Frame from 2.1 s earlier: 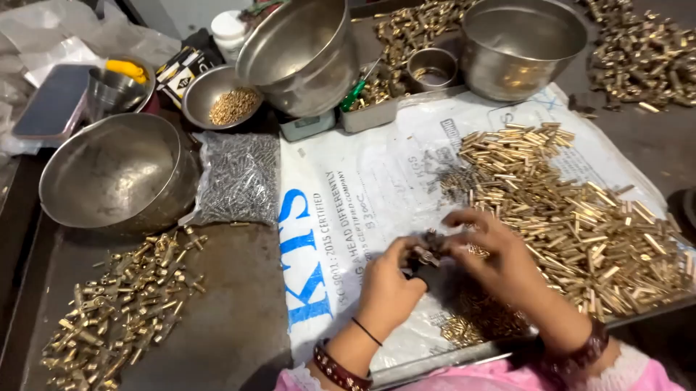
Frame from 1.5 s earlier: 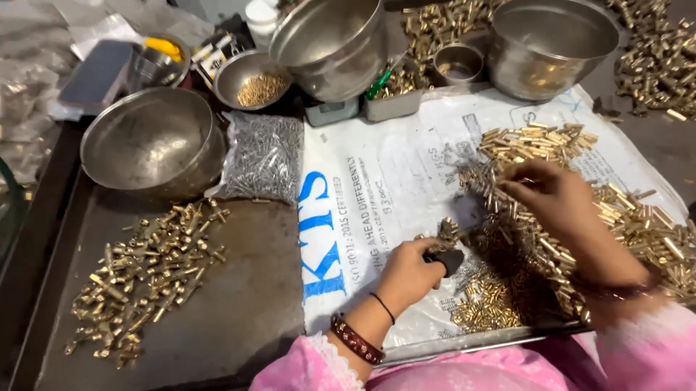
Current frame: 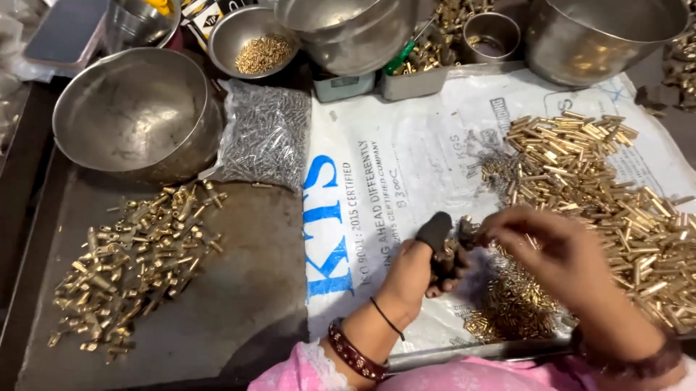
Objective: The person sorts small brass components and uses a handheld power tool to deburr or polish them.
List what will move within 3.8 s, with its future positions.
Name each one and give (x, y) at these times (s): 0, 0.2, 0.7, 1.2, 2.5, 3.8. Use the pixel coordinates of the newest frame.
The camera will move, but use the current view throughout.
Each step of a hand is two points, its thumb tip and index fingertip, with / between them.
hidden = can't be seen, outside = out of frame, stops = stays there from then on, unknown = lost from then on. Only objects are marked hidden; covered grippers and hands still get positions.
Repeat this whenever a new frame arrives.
left hand: (442, 225)/(464, 266) (439, 225)/(455, 264) (441, 233)/(462, 261) (463, 271)/(471, 244) (446, 263)/(465, 245) (452, 278)/(462, 256)
right hand: (501, 236)/(494, 223) (470, 270)/(471, 255) (497, 243)/(496, 235) (499, 246)/(490, 221) (539, 185)/(534, 175) (477, 253)/(470, 247)

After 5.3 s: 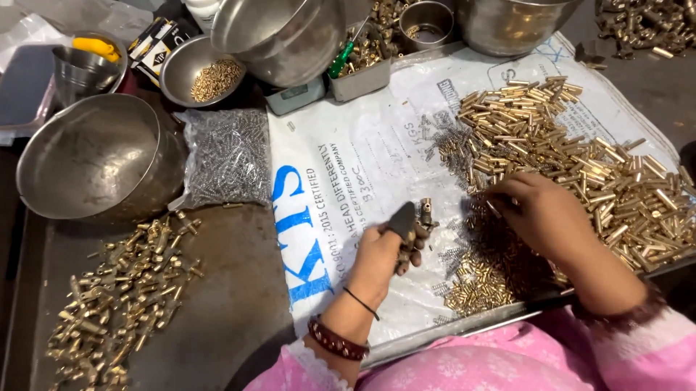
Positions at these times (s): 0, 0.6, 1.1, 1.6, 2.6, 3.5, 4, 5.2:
bunch of brass fittings: (419, 226) (410, 230) (411, 233) (421, 244) (407, 221) (412, 239) (420, 235) (408, 242)
left hand: (401, 218)/(419, 234) (398, 207)/(424, 232) (392, 203)/(418, 239) (413, 228)/(430, 238) (422, 234)/(427, 228) (432, 249)/(428, 231) (431, 242)/(434, 231) (415, 213)/(429, 231)
right hand: (495, 204)/(489, 191) (465, 220)/(472, 215) (450, 229)/(447, 219) (438, 244)/(439, 233) (461, 223)/(451, 214) (455, 224)/(447, 218) (496, 161)/(496, 153) (484, 214)/(476, 206)

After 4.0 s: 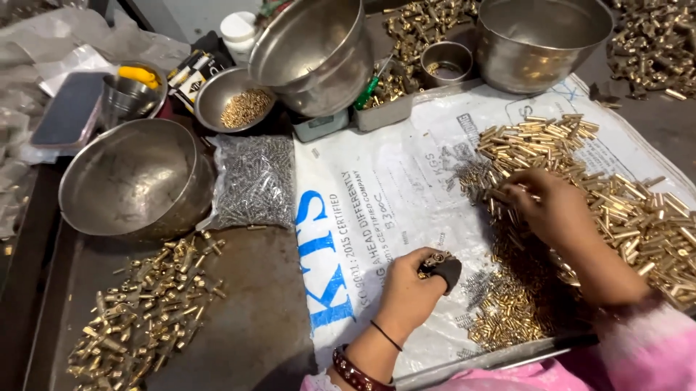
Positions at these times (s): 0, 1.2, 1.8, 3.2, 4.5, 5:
bunch of brass fittings: (433, 262) (422, 268) (420, 269) (429, 273) (437, 264) (437, 252)
left hand: (444, 269)/(447, 258) (429, 240)/(443, 258) (423, 239)/(438, 256) (423, 238)/(442, 258) (448, 271)/(449, 255) (445, 257)/(444, 247)
right hand: (510, 192)/(510, 184) (497, 244)/(490, 235) (512, 254)/(497, 233) (469, 239)/(473, 232) (463, 257)/(460, 248) (543, 139)/(546, 129)

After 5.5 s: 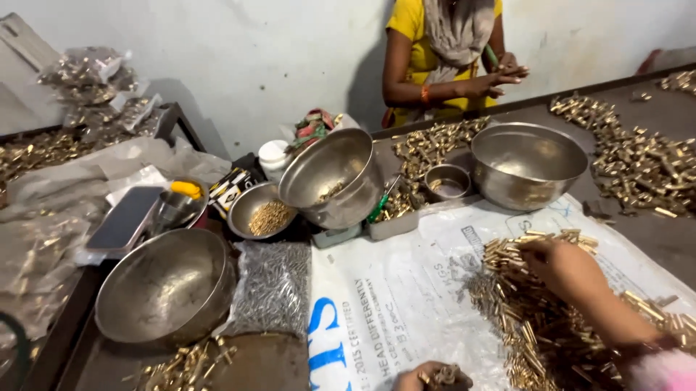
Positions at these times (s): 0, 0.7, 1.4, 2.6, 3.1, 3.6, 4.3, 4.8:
bunch of brass fittings: (444, 377) (441, 386) outside outside outside outside outside (415, 390)
left hand: (452, 386)/(460, 379) outside/(460, 389) (428, 364)/(442, 376) (410, 342)/(429, 373) (413, 351)/(435, 377) (415, 351)/(435, 380) (411, 354)/(425, 362) (414, 347)/(435, 374)
right hand: (527, 259)/(524, 249) (461, 377)/(451, 367) (520, 327)/(515, 316) (504, 362)/(507, 339) (491, 355)/(484, 343) (499, 357)/(490, 347) outside/(437, 369) (458, 389)/(456, 382)

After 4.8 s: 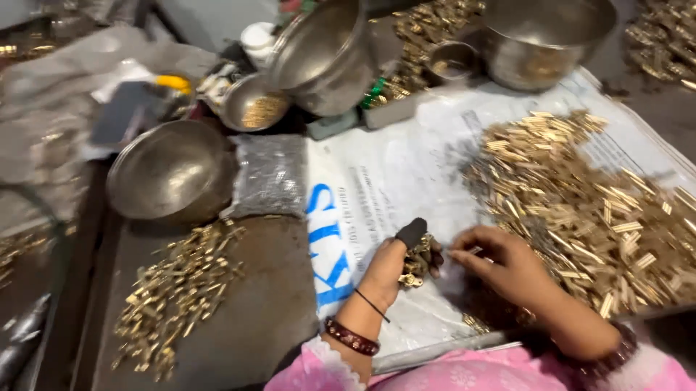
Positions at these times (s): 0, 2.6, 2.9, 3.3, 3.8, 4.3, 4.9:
grey handheld power tool: hidden hidden hidden (431, 293) (432, 234) (401, 238) (346, 245)
brass tee fitting: hidden hidden hidden hidden (217, 319) (253, 290) (226, 261)
right hand: (458, 258)/(457, 252) (332, 288)/(324, 265) unknown

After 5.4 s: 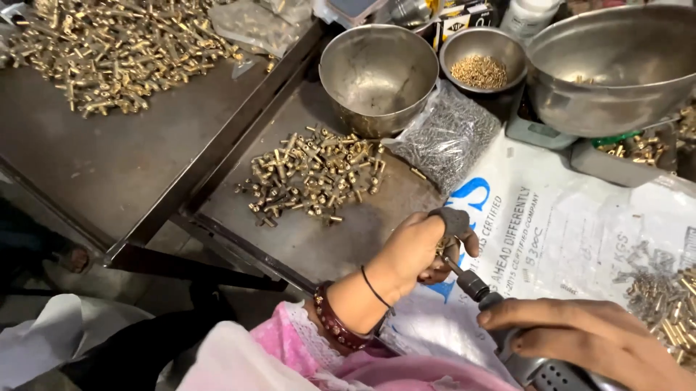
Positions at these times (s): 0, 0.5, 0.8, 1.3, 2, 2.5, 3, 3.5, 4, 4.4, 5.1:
grey handheld power tool: (533, 353) (476, 319) (467, 330) (534, 362) (497, 330) (509, 338) (535, 323) (527, 317) (525, 276) (529, 288) (476, 345)
brass tee fitting: (444, 250) (419, 246) (413, 264) (270, 223) (143, 186) (161, 177) stops
brass tee fitting: hidden hidden hidden hidden hidden hidden (340, 200) (401, 252) (392, 242) (388, 241) (391, 248)
left hand: (460, 217)/(469, 252) (445, 227)/(448, 254) (443, 239)/(447, 271) (329, 218)/(336, 211) (210, 169)/(201, 154) (291, 182)/(283, 160) (335, 183)/(347, 186) (403, 218)/(413, 215) (392, 211)/(414, 239) (386, 204)/(409, 237) (405, 222)/(422, 256)
right hand: (549, 372)/(522, 341) (503, 379)/(471, 347) outside/(470, 361) (486, 372)/(499, 333) (478, 346)/(478, 302) (480, 354)/(474, 314) (499, 347)/(509, 298) (498, 331)/(511, 282) (495, 298)/(503, 239) (497, 315)/(500, 258) (487, 359)/(468, 333)

